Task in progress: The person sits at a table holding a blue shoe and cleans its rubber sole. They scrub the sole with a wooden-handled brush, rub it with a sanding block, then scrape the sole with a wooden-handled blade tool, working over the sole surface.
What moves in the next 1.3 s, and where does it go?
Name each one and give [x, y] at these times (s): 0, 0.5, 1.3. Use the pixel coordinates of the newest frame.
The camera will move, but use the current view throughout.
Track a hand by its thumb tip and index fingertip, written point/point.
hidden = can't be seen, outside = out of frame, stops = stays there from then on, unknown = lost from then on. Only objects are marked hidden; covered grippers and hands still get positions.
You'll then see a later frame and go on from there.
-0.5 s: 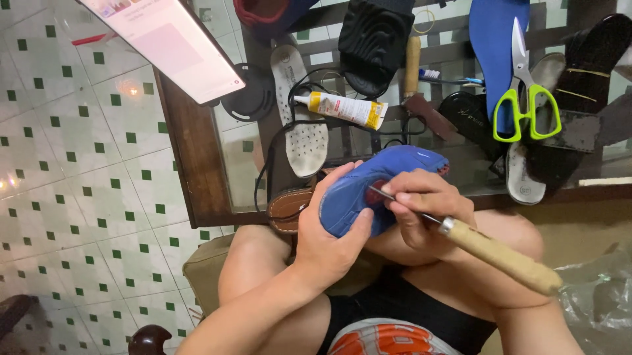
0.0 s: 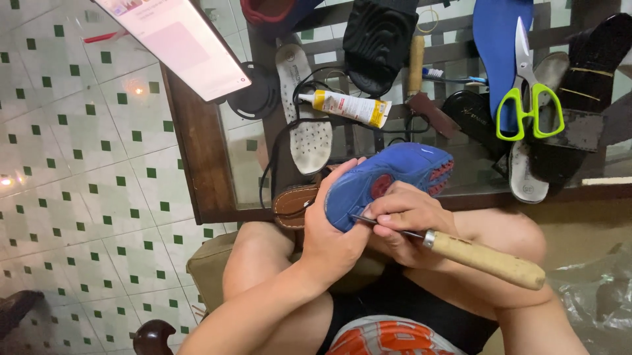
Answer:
wooden-handled blade tool: [456, 249] [469, 233] [499, 221]
left hand: [373, 212]/[354, 159] [371, 207]/[356, 160] [400, 236]/[378, 152]
right hand: [376, 229]/[380, 224] [390, 206]/[394, 202] [413, 200]/[416, 196]

